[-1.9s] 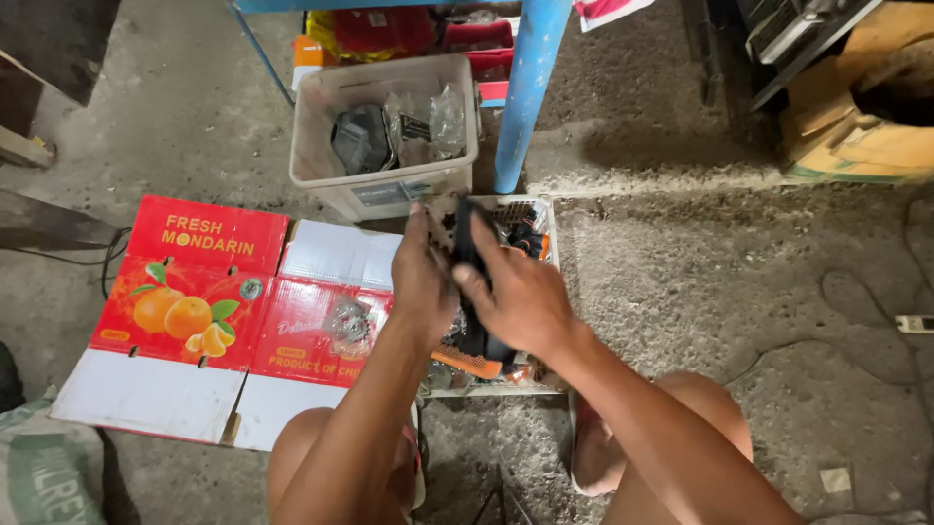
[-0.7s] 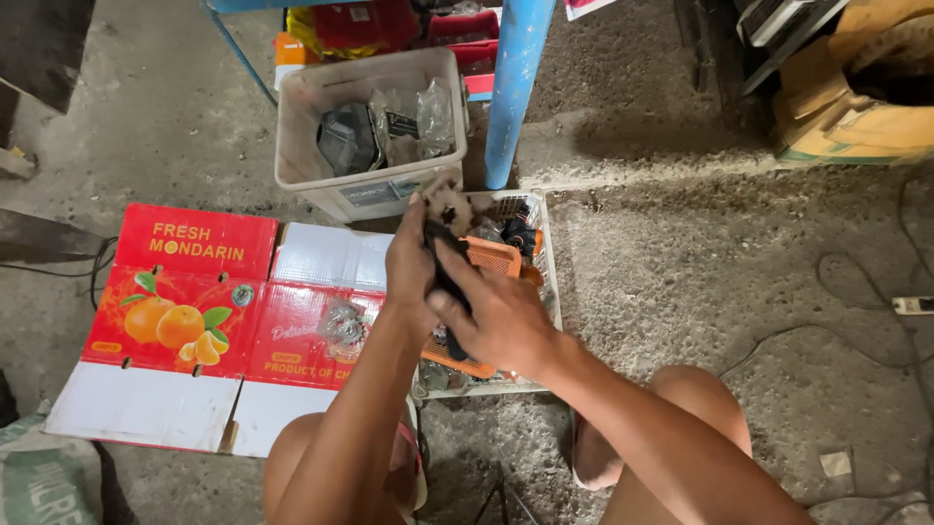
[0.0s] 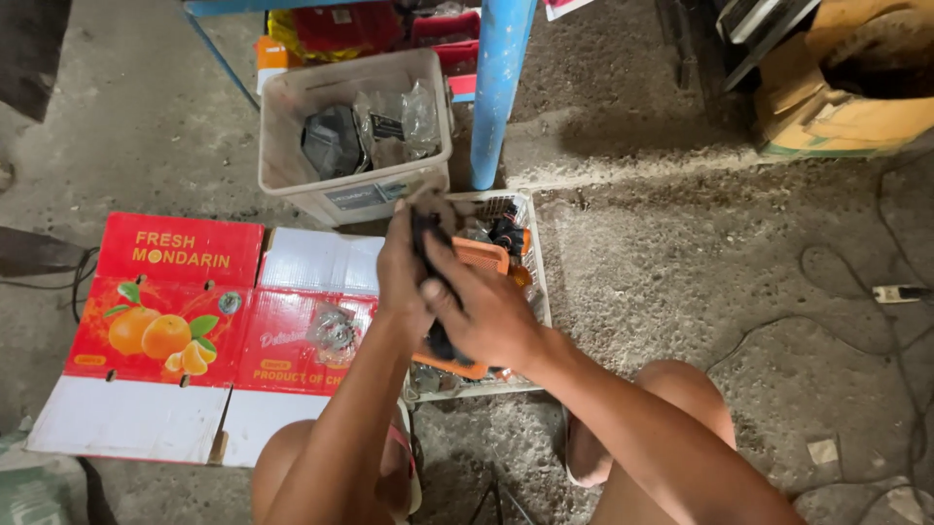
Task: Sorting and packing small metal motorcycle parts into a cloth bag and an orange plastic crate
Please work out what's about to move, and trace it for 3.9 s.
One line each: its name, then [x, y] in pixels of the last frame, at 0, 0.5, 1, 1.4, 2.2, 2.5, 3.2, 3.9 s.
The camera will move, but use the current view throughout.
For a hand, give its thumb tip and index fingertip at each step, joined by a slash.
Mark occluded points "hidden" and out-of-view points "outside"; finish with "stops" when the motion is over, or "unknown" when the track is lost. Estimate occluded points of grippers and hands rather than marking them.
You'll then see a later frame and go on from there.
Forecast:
black cloth: [433, 277] [460, 298] [454, 308] [459, 290] [495, 304] [495, 298] [448, 276] [465, 278]
small metal sprocket: [433, 207] [426, 210] [419, 214] [436, 206] [453, 232] [449, 216] [430, 204] [403, 201]
left hand: [419, 206]/[435, 197] [409, 211]/[452, 211] [380, 198]/[423, 191] [410, 205]/[439, 183] [463, 248]/[473, 198] [461, 234]/[453, 179] [406, 211]/[416, 187] [368, 191]/[388, 165]
right hand: [434, 285]/[418, 239] [450, 248]/[449, 198] [448, 286]/[425, 239] [446, 275]/[432, 223] [500, 226]/[480, 228] [497, 236]/[477, 226] [449, 288]/[434, 223] [468, 270]/[461, 207]

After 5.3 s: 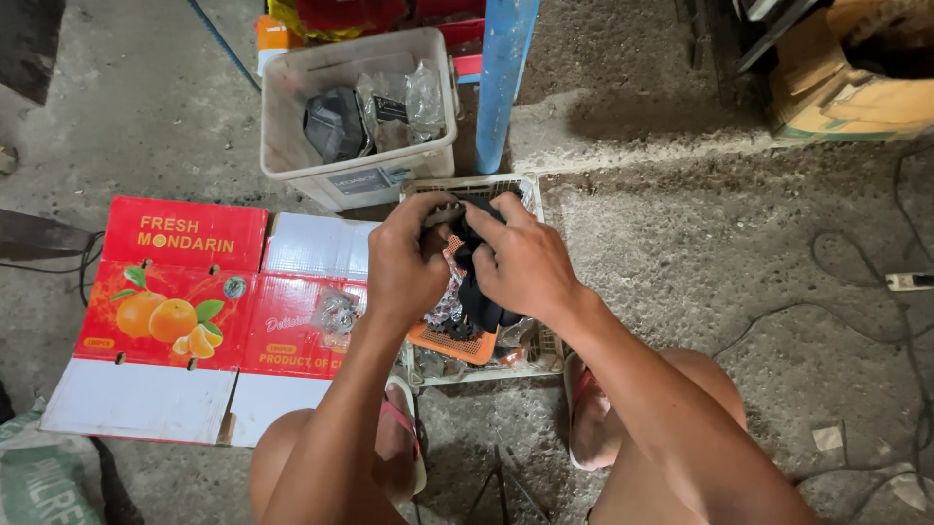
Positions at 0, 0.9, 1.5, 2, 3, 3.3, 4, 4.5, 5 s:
black cloth: [480, 277] [480, 255] [470, 268] [485, 234] [504, 246] [539, 210] [479, 226] [486, 284] [474, 239]
small metal sprocket: [441, 219] [431, 208] [439, 209] [448, 203] [447, 205] [429, 220] [440, 201] [440, 201] [448, 185]
left hand: [444, 227]/[454, 201] [432, 216]/[430, 188] [443, 217]/[441, 194] [430, 203]/[447, 178] [445, 189]/[454, 195] [442, 228]/[439, 208] [417, 207]/[437, 196] [425, 205]/[450, 171] [447, 201]/[447, 153]
right hand: [486, 251]/[461, 209] [487, 243]/[458, 200] [471, 235]/[454, 197] [481, 214]/[478, 170] [526, 180]/[511, 144] [554, 183]/[535, 158] [478, 241]/[456, 208] [482, 243]/[475, 182] [479, 260]/[470, 174]

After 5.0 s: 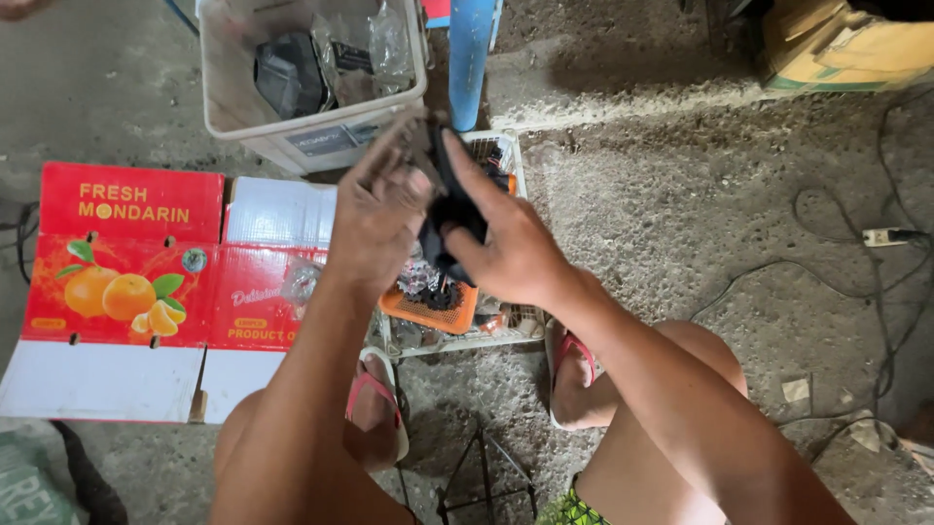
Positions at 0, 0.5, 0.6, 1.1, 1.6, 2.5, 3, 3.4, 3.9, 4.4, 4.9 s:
black cloth: [452, 211] [442, 238] [446, 236] [437, 236] [444, 240] [454, 220] [456, 221] [475, 148] [491, 243] [469, 194] [463, 211]
small metal sprocket: [422, 152] [415, 165] [423, 163] [413, 160] [417, 155] hidden hidden [446, 213] [411, 200] [419, 203] [380, 178]
left hand: [420, 170]/[420, 115] [405, 186]/[413, 146] [419, 179]/[426, 136] [401, 169]/[411, 131] [416, 169]/[419, 121] [416, 170]/[435, 149] [431, 164]/[431, 175] [480, 208]/[487, 197] [405, 152]/[430, 142] [475, 192]/[439, 160] [423, 167]/[421, 156]
right hand: [459, 233]/[447, 138] [458, 235]/[442, 141] [465, 231]/[459, 142] [453, 244]/[443, 161] [448, 248]/[444, 158] [473, 197]/[462, 136] [482, 208]/[474, 200] [487, 163]/[485, 183] [496, 172]/[497, 182] [491, 213]/[463, 197] [505, 165]/[508, 117]

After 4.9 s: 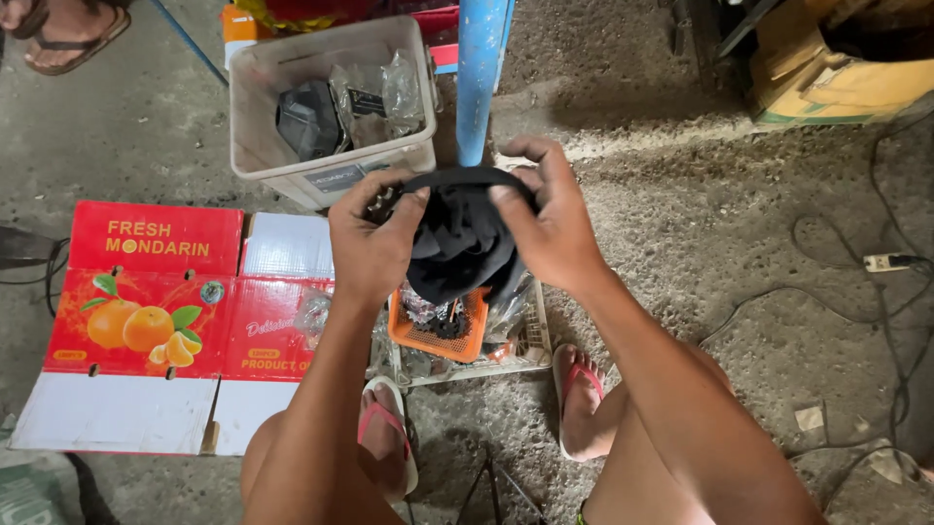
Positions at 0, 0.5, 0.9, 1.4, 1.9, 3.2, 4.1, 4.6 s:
black cloth: [461, 230] [499, 221] [512, 206] [493, 270] [469, 254] [474, 271] [467, 249] [487, 228]
small metal sprocket: [384, 201] [416, 232] [456, 238] [408, 205] [431, 193] [428, 193] [430, 202] [452, 186]
left hand: [424, 191]/[421, 181] [451, 231]/[463, 220] [493, 247]/[501, 215] [376, 170]/[415, 160] [402, 176]/[440, 154] [403, 183]/[414, 148] [403, 183]/[421, 156] [431, 204]/[445, 186]
right hand: [500, 187]/[502, 144] [506, 197]/[495, 156] [515, 179]/[480, 155] [461, 237]/[461, 205] [457, 218]/[451, 220] [464, 260]/[461, 255] [461, 223]/[453, 210] [484, 209]/[479, 198]

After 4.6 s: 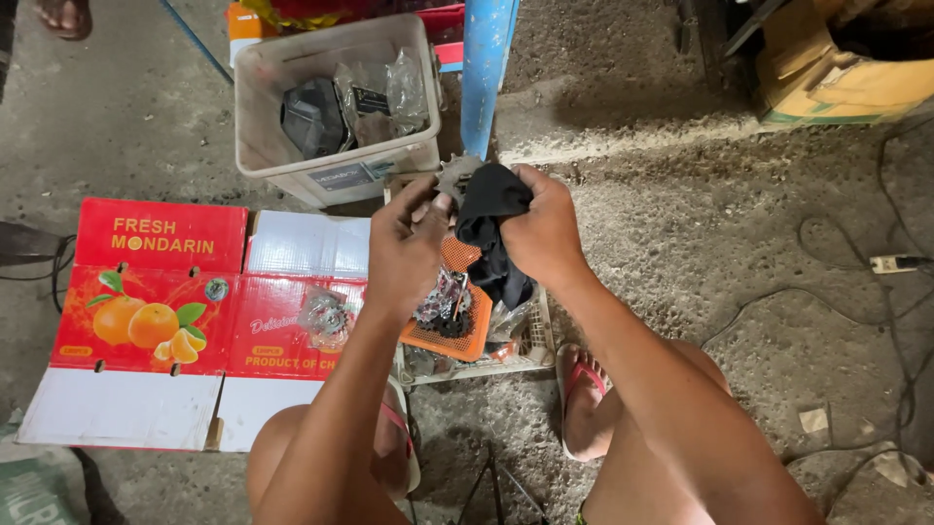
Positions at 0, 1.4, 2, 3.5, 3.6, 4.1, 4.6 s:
black cloth: [492, 226] [484, 243] [486, 242] [490, 245] [483, 226] [492, 232] [487, 236]
small metal sprocket: [457, 184] [439, 193] [439, 212] [451, 180] [451, 185] [455, 203] [444, 207]
left hand: [437, 202]/[450, 184] [442, 202]/[448, 188] [448, 212]/[460, 201] [438, 206]/[429, 157] [437, 203]/[436, 181] [445, 213]/[456, 199] [431, 216]/[448, 201]
right hand: [489, 207]/[484, 196] [474, 215]/[469, 203] [487, 209]/[476, 196] [481, 195]/[476, 202] [469, 203]/[464, 214] [490, 208]/[478, 192] [481, 219]/[475, 203]

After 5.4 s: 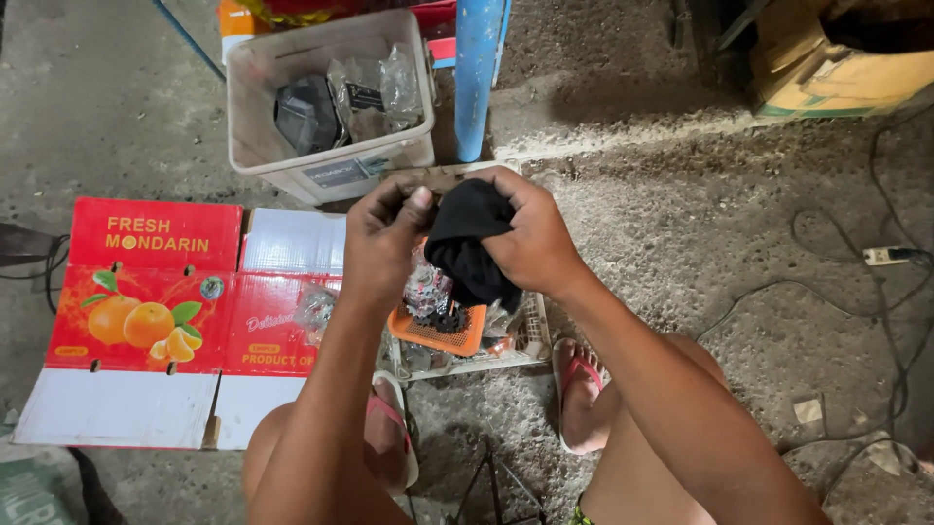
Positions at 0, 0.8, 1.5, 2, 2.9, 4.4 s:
black cloth: [471, 241] [471, 233] [474, 235] [488, 237] [423, 278] [411, 268]
small metal sprocket: [436, 195] [439, 187] [385, 195] [349, 200] hidden [318, 287]
metal part in clear plastic bag: [314, 308] [314, 308] [314, 308] [314, 308] [314, 308] [335, 292]
left hand: [430, 192]/[438, 195] [427, 183]/[437, 192] [441, 192]/[444, 207] [332, 183]/[350, 180] [324, 342]/[313, 333] [317, 300]/[310, 284]
right hand: [458, 217]/[455, 191] [468, 214]/[455, 185] [480, 223]/[463, 200] [507, 226]/[489, 205] [432, 281]/[408, 241] [417, 262]/[398, 235]

